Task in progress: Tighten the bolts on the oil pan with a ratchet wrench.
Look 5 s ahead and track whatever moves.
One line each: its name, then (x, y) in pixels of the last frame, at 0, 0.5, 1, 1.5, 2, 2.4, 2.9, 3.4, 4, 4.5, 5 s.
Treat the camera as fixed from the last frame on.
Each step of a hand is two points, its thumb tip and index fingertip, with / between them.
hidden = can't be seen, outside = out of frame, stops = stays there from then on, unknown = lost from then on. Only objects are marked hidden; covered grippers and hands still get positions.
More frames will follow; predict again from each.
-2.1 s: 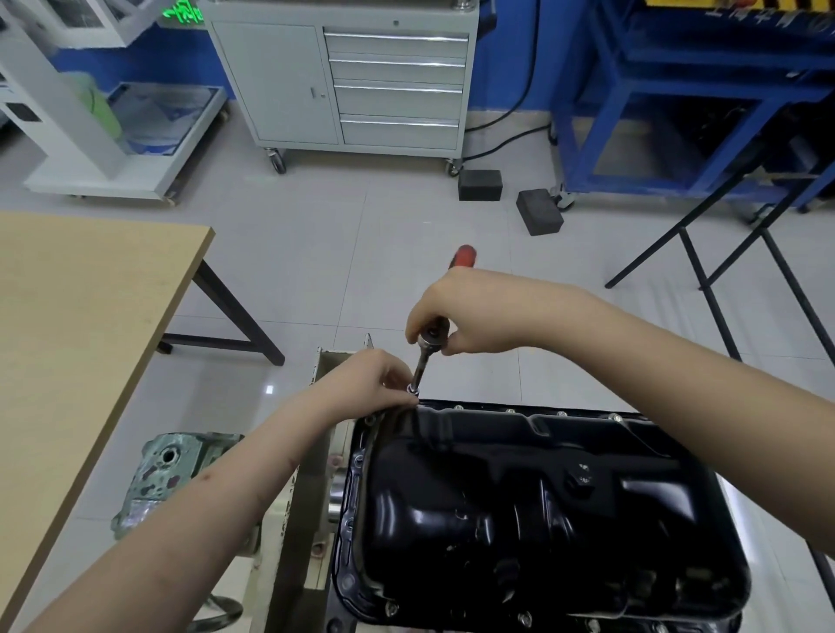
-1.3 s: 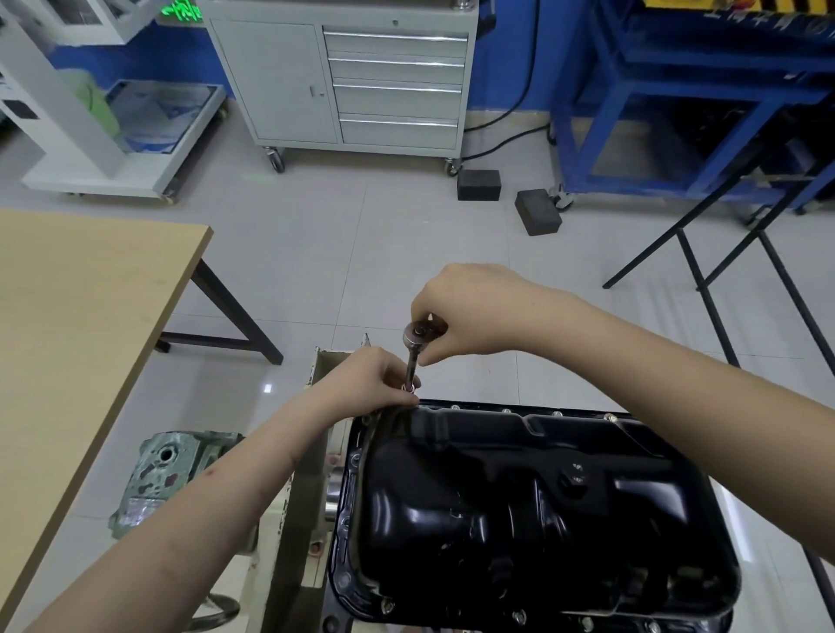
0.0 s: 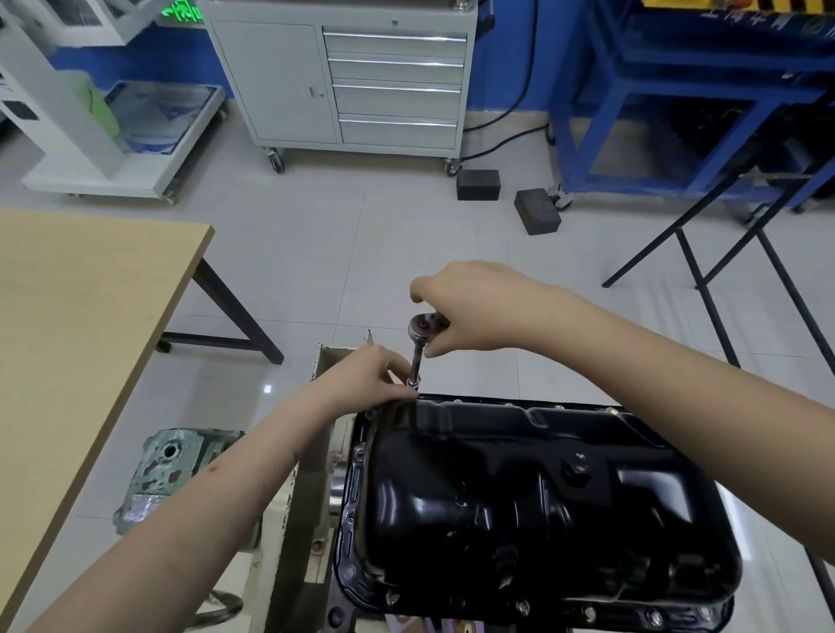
ratchet wrench with red handle and socket extension: (425, 326) (425, 332) (418, 325) (411, 334) (409, 333) (420, 334) (408, 301) (402, 342) (407, 330) (454, 279) (399, 323)
left hand: (419, 393)/(419, 391) (421, 394)/(406, 394) (415, 391)/(405, 395) (409, 394)/(406, 394) (414, 388)/(400, 386) (414, 392)/(398, 390) (412, 385)/(406, 388) (414, 393)/(402, 391) (406, 388)/(415, 380) (414, 376)/(402, 380) (426, 383)/(405, 381)
right hand: (420, 340)/(424, 305) (434, 328)/(405, 339) (409, 341)/(422, 335) (400, 338)/(435, 346) (410, 353)/(435, 343) (428, 323)/(393, 325) (383, 302)/(431, 312) (384, 357)/(386, 342) (372, 336)/(420, 340) (364, 333)/(371, 332) (367, 321)/(392, 325)

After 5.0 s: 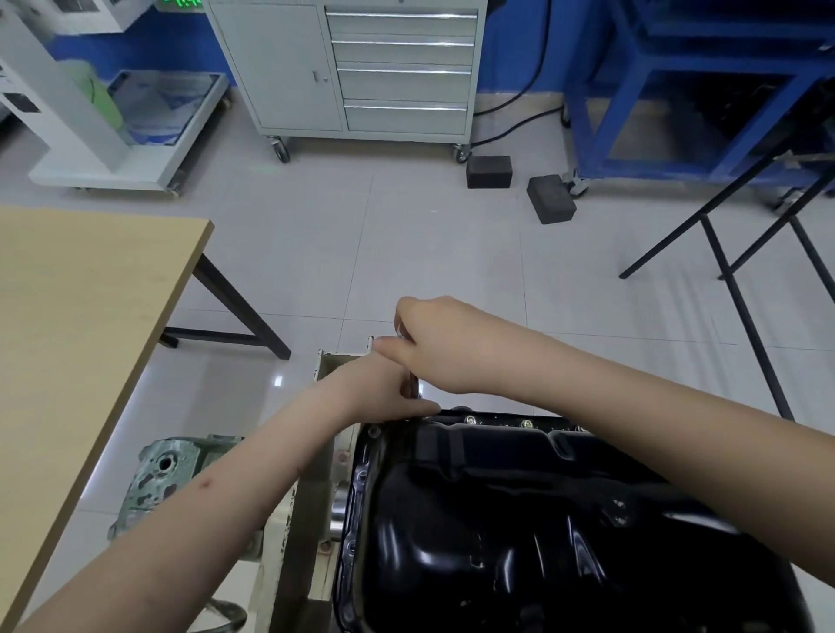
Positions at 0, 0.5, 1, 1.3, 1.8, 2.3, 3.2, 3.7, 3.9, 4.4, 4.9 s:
ratchet wrench with red handle and socket extension: (404, 334) (451, 284) (407, 370) (420, 399) (414, 328) (425, 355) (416, 352) (428, 346) (421, 353) (428, 351) (431, 333)
left hand: (435, 398)/(412, 396) (433, 409)/(392, 410) (438, 297)/(438, 339) (435, 319)/(446, 369) (425, 397)/(376, 408) (438, 384)/(395, 407) (434, 378)/(395, 396) (439, 375)/(402, 401) (436, 376)/(405, 386) (437, 380)/(403, 403) (434, 367)/(401, 391)
right hand: (367, 337)/(396, 339) (433, 343)/(391, 360) (373, 392)/(381, 357) (421, 419)/(403, 381) (403, 345)/(429, 335) (429, 362)/(406, 354) (413, 358)/(430, 349) (433, 342)/(412, 345) (407, 363)/(419, 334) (434, 352)/(396, 356) (417, 346)/(439, 340)

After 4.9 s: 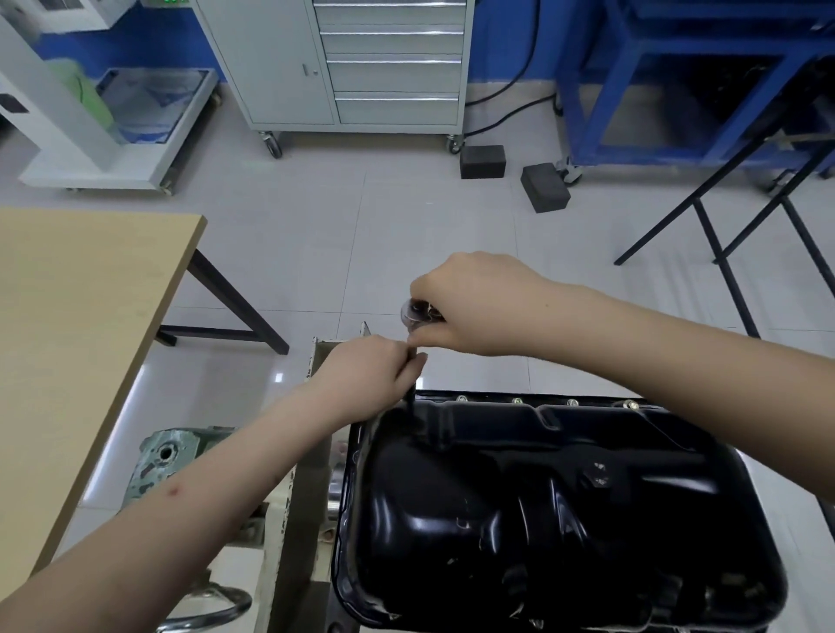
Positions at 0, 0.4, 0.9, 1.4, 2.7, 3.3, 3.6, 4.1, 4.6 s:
ratchet wrench with red handle and socket extension: (419, 313) (406, 343) (408, 351) (399, 336) (404, 351) (414, 352) (401, 346) (454, 284) (455, 284)
left hand: (424, 348)/(392, 372) (417, 367)/(391, 375) (421, 364)/(385, 381) (416, 357)/(402, 374) (407, 372)/(388, 387) (424, 367)/(399, 378) (405, 374)/(385, 386) (396, 399)/(397, 399) (411, 393)/(413, 389)
right hand: (403, 324)/(426, 319) (399, 351)/(404, 335) (406, 328)/(405, 341) (379, 335)/(430, 339) (387, 355)/(420, 340) (415, 339)/(407, 344) (385, 343)/(431, 350) (433, 298)/(446, 296) (433, 296)/(442, 295)

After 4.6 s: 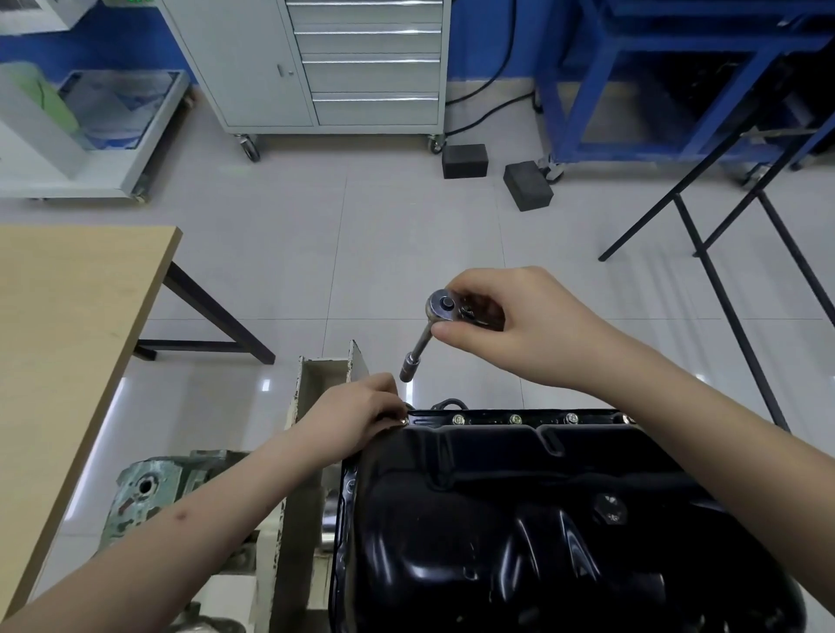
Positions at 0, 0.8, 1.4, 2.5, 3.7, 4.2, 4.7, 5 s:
ratchet wrench with red handle and socket extension: (450, 307) (417, 367) (407, 362) (442, 387) (411, 377) (404, 374) (397, 367) (410, 367)
left hand: (406, 414)/(407, 409) (395, 413)/(404, 420) (402, 385)/(387, 414) (410, 386)/(389, 411) (413, 395)/(381, 428) (413, 394)/(388, 412) (400, 386)/(377, 417) (417, 385)/(390, 409)
right hand: (428, 321)/(437, 319) (396, 385)/(411, 379) (384, 380)/(433, 369) (390, 380)/(424, 354) (386, 403)/(425, 362) (399, 395)/(409, 369) (392, 377)/(430, 384) (407, 375)/(413, 361)

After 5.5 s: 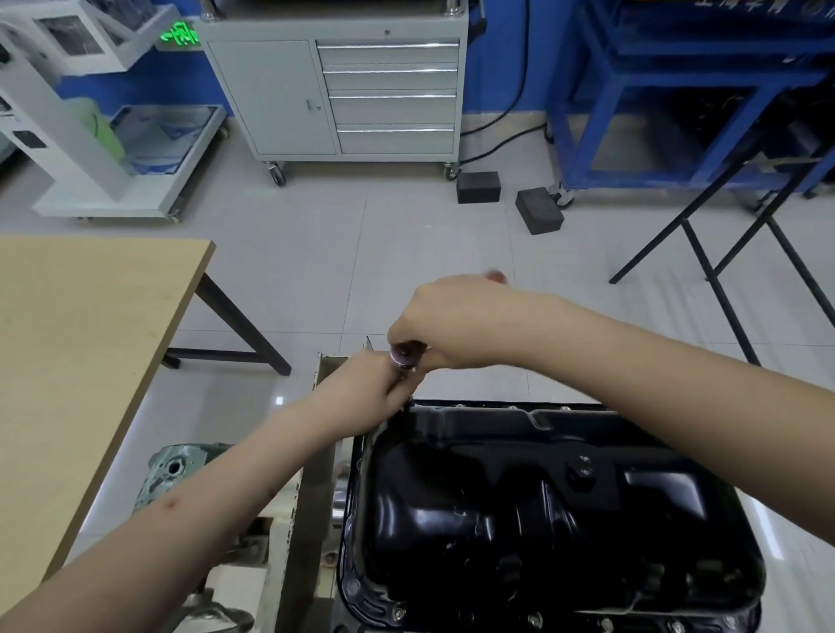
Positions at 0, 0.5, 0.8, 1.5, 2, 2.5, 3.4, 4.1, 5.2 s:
left hand: (417, 367)/(392, 388) (396, 376)/(388, 393) (417, 371)/(401, 392) (419, 373)/(399, 394) (398, 380)/(384, 404) (416, 375)/(398, 396) (413, 372)/(402, 385) (391, 381)/(385, 399) (419, 379)/(413, 391)
right hand: (407, 347)/(416, 347) (378, 345)/(416, 356) (396, 366)/(393, 349) (398, 369)/(400, 353) (379, 355)/(407, 353) (389, 367)/(398, 344) (389, 373)/(379, 349) (371, 342)/(399, 344) (395, 380)/(382, 335)

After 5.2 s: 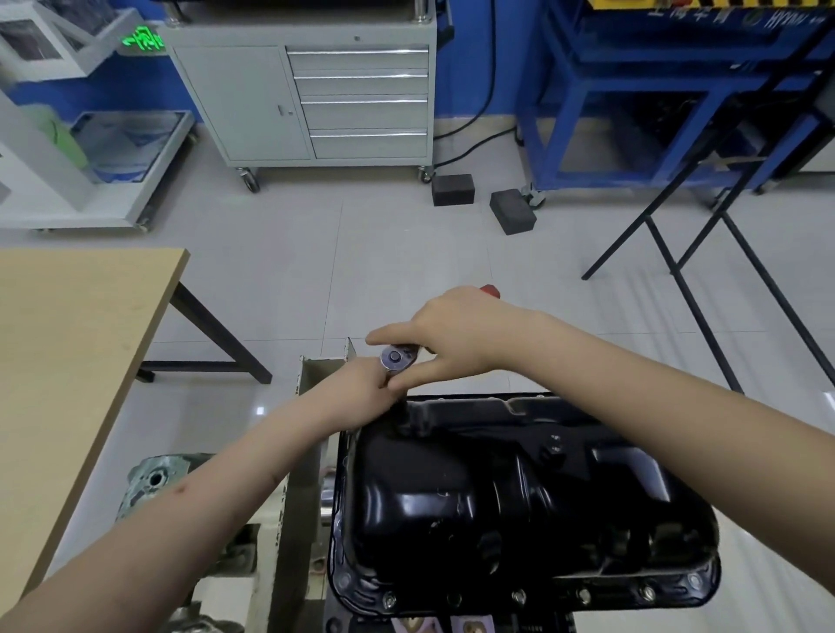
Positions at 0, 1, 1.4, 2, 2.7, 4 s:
ratchet wrench with red handle and socket extension: (399, 356) (403, 370) (406, 379) (413, 346) (416, 367) (427, 360)
left hand: (400, 376)/(395, 387) (446, 289)/(439, 330) (435, 267)/(438, 307) (415, 306)/(425, 335) (422, 315)/(436, 341) (373, 355)/(398, 395)
right hand: (377, 375)/(363, 333) (409, 376)/(408, 359) (384, 399)/(410, 397) (408, 343)/(421, 325) (398, 361)/(427, 378) (411, 367)/(466, 366)

